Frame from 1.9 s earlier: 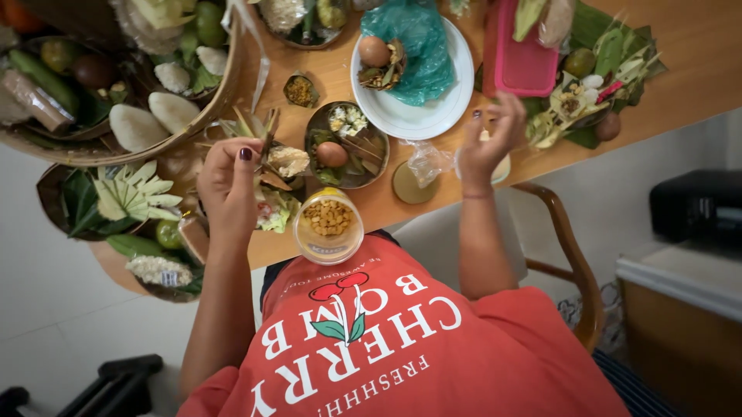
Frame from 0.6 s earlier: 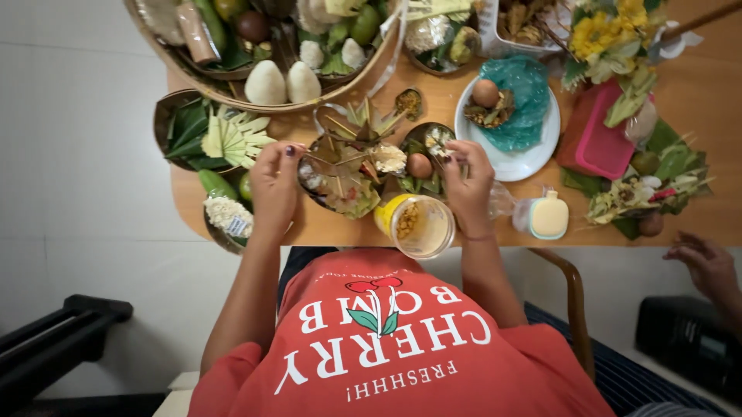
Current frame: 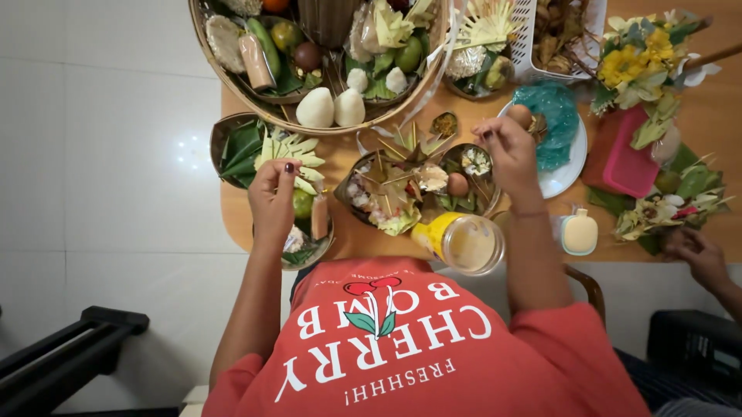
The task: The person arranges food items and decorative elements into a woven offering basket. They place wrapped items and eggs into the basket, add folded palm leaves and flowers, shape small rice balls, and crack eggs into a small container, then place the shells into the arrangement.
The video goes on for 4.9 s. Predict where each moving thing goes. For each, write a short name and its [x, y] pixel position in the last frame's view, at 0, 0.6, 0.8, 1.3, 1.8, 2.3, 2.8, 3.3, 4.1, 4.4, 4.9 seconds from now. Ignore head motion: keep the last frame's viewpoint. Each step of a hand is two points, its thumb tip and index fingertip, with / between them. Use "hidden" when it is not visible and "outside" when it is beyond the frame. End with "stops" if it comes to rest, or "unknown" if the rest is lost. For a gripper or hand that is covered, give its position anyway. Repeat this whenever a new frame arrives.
small leaf cup with yellow filling: [445, 124] [445, 124] [445, 124] [445, 124] [445, 124] [445, 124] [443, 123] [472, 112] [434, 194] [409, 186] [402, 191]
pale palm-leaf ornament: [395, 23] [395, 23] [395, 23] [386, 28] [385, 37] [387, 50] [387, 50] [387, 50] hidden hidden hidden
left hand: [289, 163]/[298, 173] [268, 156]/[276, 155] [276, 159]/[285, 157] [283, 160]/[291, 156] [287, 155]/[295, 152] [289, 149]/[297, 149] [294, 152]/[301, 152] [328, 161]/[339, 154] [418, 169]/[442, 165] [387, 169]/[411, 155] [385, 182]/[399, 161]
right hand: [486, 128]/[477, 133] [421, 111]/[419, 104] [418, 70]/[416, 63] [397, 36]/[397, 38] [392, 52]/[393, 51] [460, 100]/[453, 104] [453, 108]/[445, 107] [485, 94]/[475, 92] [487, 192]/[478, 188] [454, 238]/[455, 246] [435, 235]/[441, 243]

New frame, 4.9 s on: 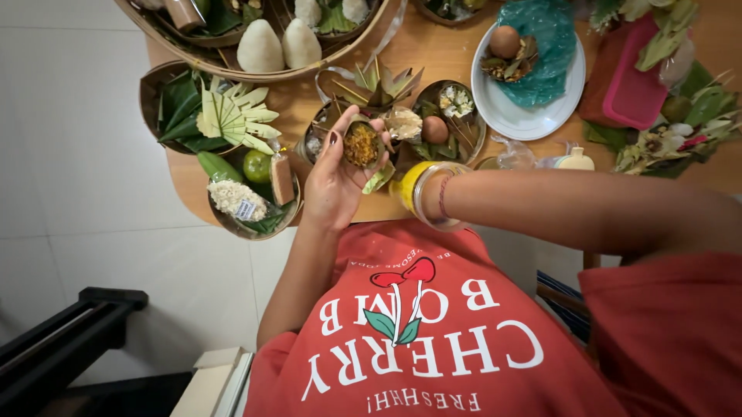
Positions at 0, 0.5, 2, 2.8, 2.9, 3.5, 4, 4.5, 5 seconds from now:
small leaf cup with yellow filling: [361, 144] [364, 148] [396, 166] [399, 138] [402, 136] [408, 127] [399, 123] [388, 123] [389, 125]
pinch of peanuts: hidden hidden [398, 164] [396, 136] [400, 133] [405, 123] [395, 121] [385, 121] [387, 123]
left hand: [337, 135]/[355, 107] [338, 140]/[357, 112] [366, 142]/[395, 136] [374, 127]/[392, 104] [378, 125]/[395, 102] [388, 116]/[397, 95] [374, 119]/[381, 97] [366, 119]/[379, 101] [367, 122]/[380, 108]
right hand: [410, 192]/[417, 200] [421, 195]/[433, 204] [403, 155]/[402, 158] [458, 123]/[446, 121] [452, 122]/[440, 122] [427, 118]/[421, 113] [416, 113]/[410, 107] [445, 90]/[432, 88] [502, 55]/[514, 35]

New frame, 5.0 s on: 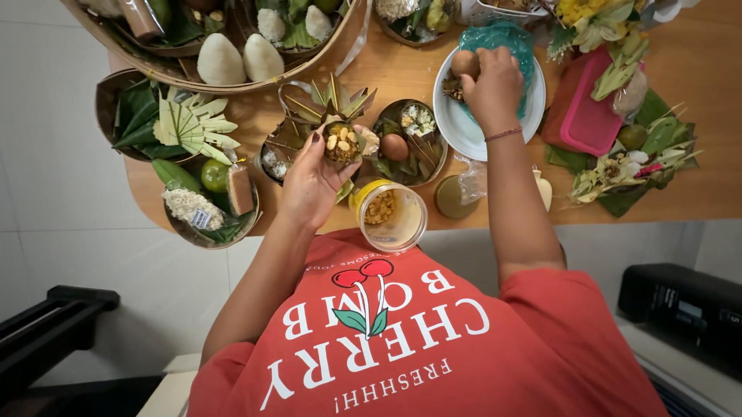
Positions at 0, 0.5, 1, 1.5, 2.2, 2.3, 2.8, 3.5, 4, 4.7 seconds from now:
small leaf cup with yellow filling: [341, 142] [337, 145] [337, 158] [235, 148] [168, 183] [168, 184] [186, 161] [189, 155] [218, 145] [349, 120]
pinch of peanuts: [340, 140] [336, 143] [335, 158] [233, 147] [167, 179] [166, 181] [182, 157] [186, 150] [216, 142] [347, 119]
left hand: [319, 138]/[334, 125] [314, 144]/[325, 125] [313, 154]/[329, 135] [203, 149]/[230, 127] [126, 178]/[162, 160] [127, 181]/[165, 162] [146, 158]/[180, 142] [152, 153]/[186, 136] [189, 142]/[215, 124] [335, 110]/[351, 94]
right hand: [465, 77]/[476, 59] [467, 69]/[473, 46] [442, 110]/[435, 116] [454, 146]/[451, 139] [407, 200]/[405, 186] [395, 203]/[395, 190] [382, 197]/[379, 186] [407, 174]/[403, 162] [408, 134]/[390, 117] [370, 108]/[358, 105]

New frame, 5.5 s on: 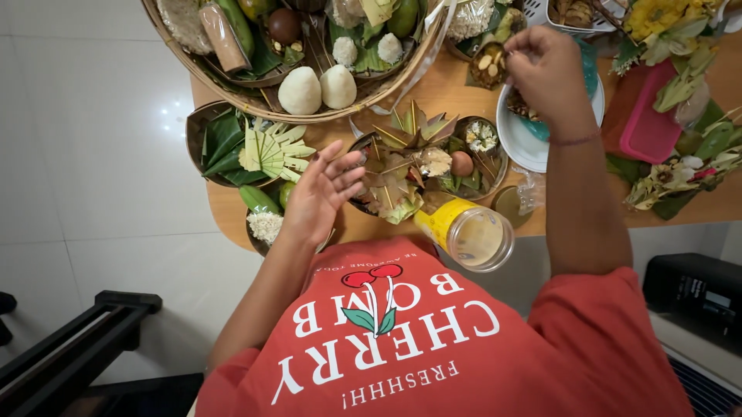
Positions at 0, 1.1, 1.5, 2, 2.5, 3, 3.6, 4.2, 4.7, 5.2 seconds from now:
small leaf cup with yellow filling: [489, 65] [436, 93] stops
pinch of peanuts: [489, 64] [436, 91] stops
left hand: [323, 156]/[343, 144] [300, 162]/[320, 150] [300, 162]/[320, 149] [314, 165]/[331, 151] [313, 169]/[333, 155] [320, 179]/[338, 163] [324, 183]/[342, 168] stops
right hand: [516, 60]/[503, 57] [452, 85]/[445, 87] [496, 83]/[483, 77] [555, 113]/[537, 101] [526, 150]/[521, 123] [512, 148]/[516, 112] [505, 154]/[513, 118] [503, 153]/[515, 115] [517, 134]/[572, 96] [530, 131]/[588, 96]

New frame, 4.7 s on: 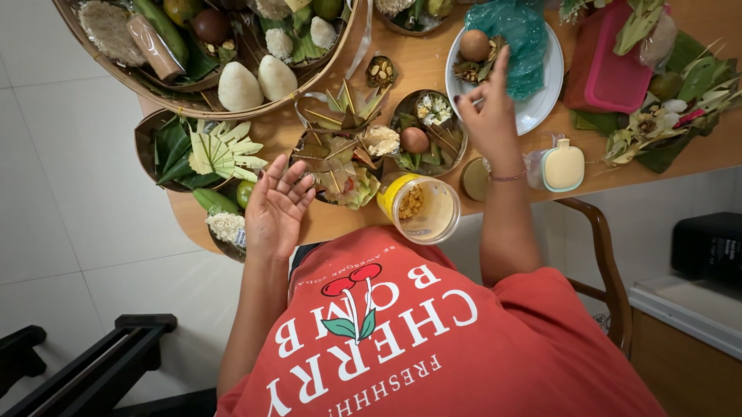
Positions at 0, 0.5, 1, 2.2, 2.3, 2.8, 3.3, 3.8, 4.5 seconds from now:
left hand: [265, 175]/[285, 158] [264, 174]/[284, 157] [192, 175]/[205, 176] [204, 180]/[222, 175] [222, 173]/[239, 168] [242, 167]/[257, 161] [278, 148]/[291, 141] [263, 149]/[282, 142] [238, 162]/[257, 153]
right hand: [461, 99]/[507, 49] [476, 94]/[525, 46] [486, 98]/[494, 63] [493, 125]/[488, 104] [489, 137]/[484, 114] [485, 153]/[479, 131] [482, 174]/[476, 150] [473, 171]/[469, 148] [449, 158]/[441, 137]

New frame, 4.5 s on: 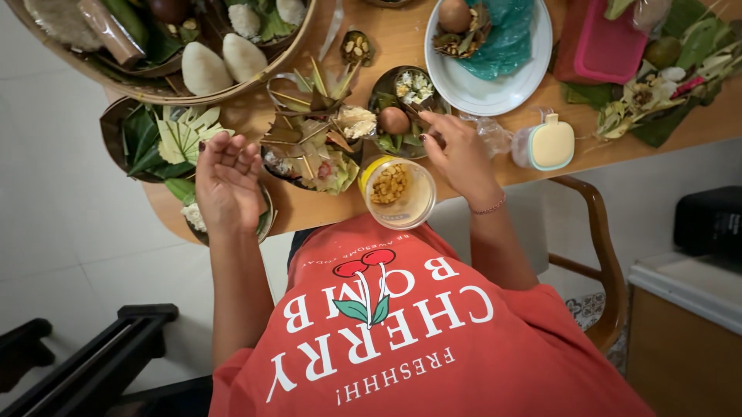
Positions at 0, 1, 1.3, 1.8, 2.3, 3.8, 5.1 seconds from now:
left hand: [204, 148]/[224, 138] [189, 156]/[211, 147] [173, 162]/[195, 152] [148, 164]/[166, 155] [156, 156]/[177, 148] [162, 132]/[183, 125] [149, 157]/[170, 192]
right hand: [427, 136]/[419, 114] [408, 131]/[401, 109] [405, 110]/[405, 112] [288, 16]/[277, 2] outside outside [493, 86]/[482, 106]

